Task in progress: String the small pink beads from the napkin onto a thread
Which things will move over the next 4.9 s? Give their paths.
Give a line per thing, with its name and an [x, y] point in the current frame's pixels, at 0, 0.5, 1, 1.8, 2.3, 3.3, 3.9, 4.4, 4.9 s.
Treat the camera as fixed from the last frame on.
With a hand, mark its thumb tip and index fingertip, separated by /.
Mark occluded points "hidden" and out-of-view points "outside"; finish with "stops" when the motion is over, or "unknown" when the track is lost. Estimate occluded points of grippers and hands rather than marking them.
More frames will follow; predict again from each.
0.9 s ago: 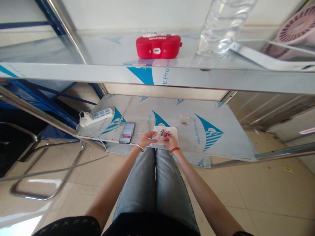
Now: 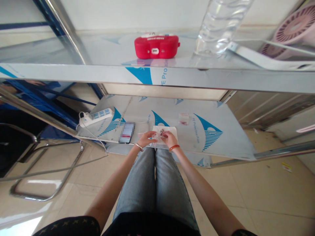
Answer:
right hand: [162, 137]/[162, 137] [162, 135]/[162, 136] [163, 132]/[164, 134] [163, 134]/[162, 135] [162, 139]/[160, 134] [167, 138]/[166, 138] stops

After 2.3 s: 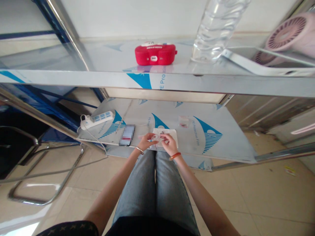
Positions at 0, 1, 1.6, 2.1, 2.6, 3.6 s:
thin pink thread: [146, 136] [149, 137] [149, 137] [149, 137] [151, 137] [153, 137]
small pink bead: [161, 136] [167, 138] [167, 138] [166, 138] [165, 139] [163, 139]
left hand: [158, 142]/[155, 136] [159, 142]/[156, 142] [159, 141]/[157, 141] [159, 140]/[157, 141] [161, 140]/[159, 140] [163, 140]/[163, 141]
right hand: [162, 141]/[159, 136] [167, 140]/[166, 140] [168, 140]/[168, 140] [166, 141]/[166, 141] stops

